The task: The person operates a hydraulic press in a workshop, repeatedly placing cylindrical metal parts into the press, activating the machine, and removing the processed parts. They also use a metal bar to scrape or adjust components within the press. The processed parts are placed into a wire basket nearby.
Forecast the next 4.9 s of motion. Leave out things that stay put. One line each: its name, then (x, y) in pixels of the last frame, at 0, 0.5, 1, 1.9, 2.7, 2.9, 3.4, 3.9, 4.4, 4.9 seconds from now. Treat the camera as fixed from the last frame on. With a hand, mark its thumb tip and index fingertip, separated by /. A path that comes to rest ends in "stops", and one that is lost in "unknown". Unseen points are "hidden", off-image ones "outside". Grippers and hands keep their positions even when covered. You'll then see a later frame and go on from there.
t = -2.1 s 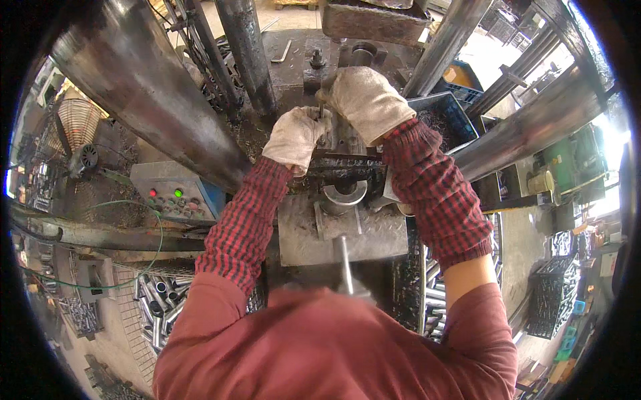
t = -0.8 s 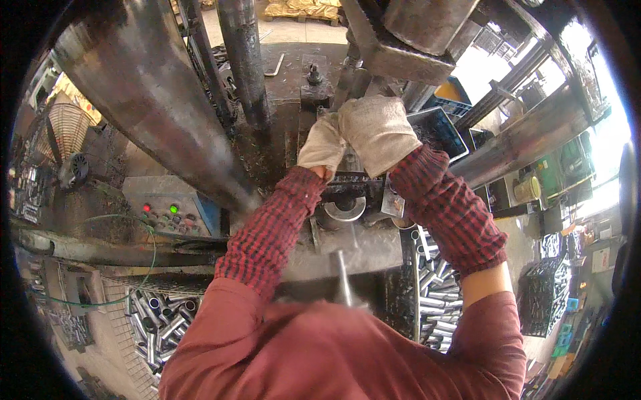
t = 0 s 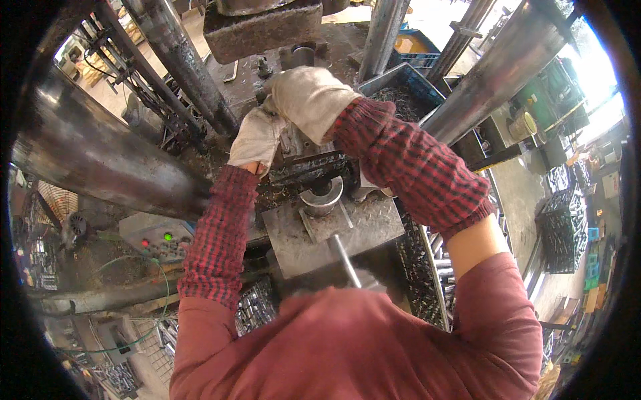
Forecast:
metal hex key: (268, 100) (265, 105) hidden hidden hidden hidden (270, 106) (273, 112) (274, 116) (275, 120)
left hand: (279, 126)/(280, 122) (288, 120)/(289, 114) (282, 121)/(279, 107) (288, 135)/(282, 128) (277, 131)/(281, 119) (279, 136)/(279, 114) (285, 126)/(286, 117) (283, 130)/(286, 125) (289, 136)/(284, 125) (289, 135)/(288, 123)
right hand: (304, 114)/(290, 104) (280, 104)/(277, 98) (289, 132)/(277, 122) (272, 105)/(270, 95) (281, 104)/(277, 96) (249, 121)/(245, 114) (289, 106)/(281, 100) (271, 108)/(271, 94) (278, 112)/(275, 103) (279, 111)/(273, 105)

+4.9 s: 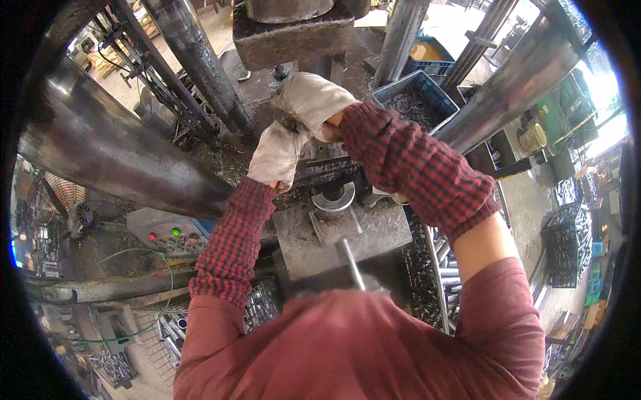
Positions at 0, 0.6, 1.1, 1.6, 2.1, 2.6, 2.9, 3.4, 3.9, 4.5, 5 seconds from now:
metal hex key: (290, 122) (320, 128) (305, 101) (291, 114) (295, 113) (293, 117) (299, 107) stops
left hand: (304, 138)/(303, 126) (330, 143)/(320, 125) (276, 260)/(271, 254) (260, 274)/(252, 266) (260, 274)/(252, 266) (260, 274)/(251, 265) stops
right hand: (295, 114)/(289, 108) (312, 112)/(312, 103) (307, 84)/(306, 79) (282, 100)/(287, 94) (291, 84)/(288, 79) (291, 86)/(287, 86) (286, 78)/(289, 73) (303, 73)/(299, 71) (301, 77)/(294, 62) (299, 67)/(299, 68) (315, 73)/(311, 66)

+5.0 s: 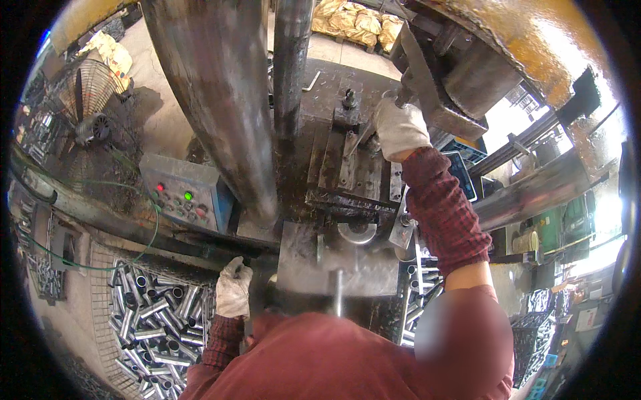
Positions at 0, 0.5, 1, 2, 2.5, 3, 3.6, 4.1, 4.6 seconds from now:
right hand: (386, 120)/(386, 113) (376, 123)/(371, 112) (368, 126)/(364, 112) (378, 122)/(370, 114) (384, 116)/(382, 107) (376, 117)/(376, 111) (382, 119)/(379, 111) (362, 115)/(359, 113) (376, 113)/(378, 113)

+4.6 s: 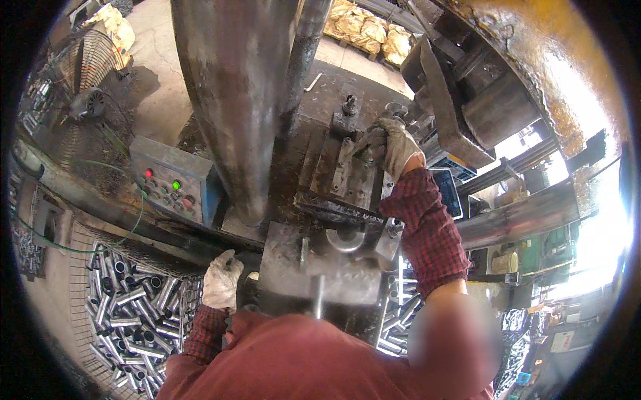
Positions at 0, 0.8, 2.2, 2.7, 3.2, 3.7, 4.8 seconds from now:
metal hex key: (359, 147) (352, 148) (360, 156) (355, 147) (362, 143) (363, 131) (364, 130)
right hand: (376, 123)/(378, 124) (365, 132)/(362, 126) (396, 136)/(387, 136) (370, 126)/(381, 126) (385, 117)/(384, 117) (382, 114)/(386, 111) (382, 113)/(383, 106)

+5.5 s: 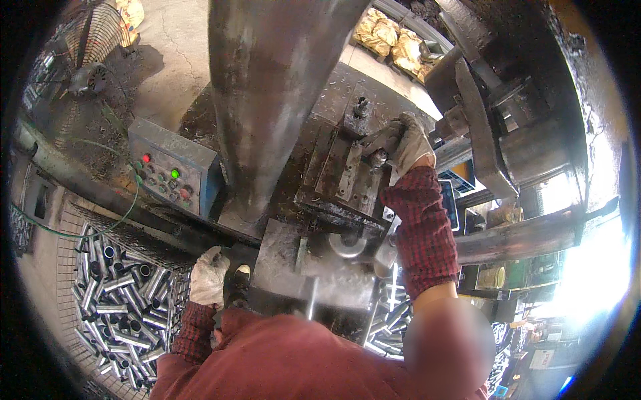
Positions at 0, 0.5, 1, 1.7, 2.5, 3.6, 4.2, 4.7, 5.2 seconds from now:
right hand: (393, 123)/(389, 121) (402, 120)/(403, 118) (399, 117)/(391, 115) (397, 118)/(400, 111) (392, 109)/(389, 117) (407, 114)/(405, 105) (388, 122)/(390, 112) (383, 112)/(391, 115) (384, 111)/(386, 114)

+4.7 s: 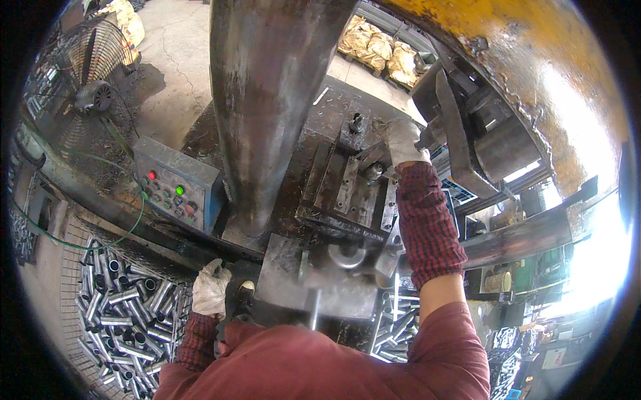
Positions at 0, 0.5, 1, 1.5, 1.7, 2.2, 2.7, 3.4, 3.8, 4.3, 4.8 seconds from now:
left hand: (228, 272)/(220, 262) (228, 270)/(220, 262) (229, 271)/(221, 262) (228, 270)/(221, 261) (230, 270)/(223, 260) (228, 271)/(220, 262) (340, 201)/(331, 182) (362, 155)/(365, 145) (361, 151)/(355, 153) (363, 149)/(366, 136) (367, 154)/(368, 151)
right hand: (376, 126)/(385, 129) (377, 125)/(380, 128) (388, 136)/(394, 130) (378, 127)/(378, 127) (379, 123)/(386, 125) (386, 131)/(389, 130) (388, 126)/(391, 123) (399, 149)/(399, 148) (392, 151)/(392, 148) (374, 140)/(372, 138) (374, 140)/(375, 136)

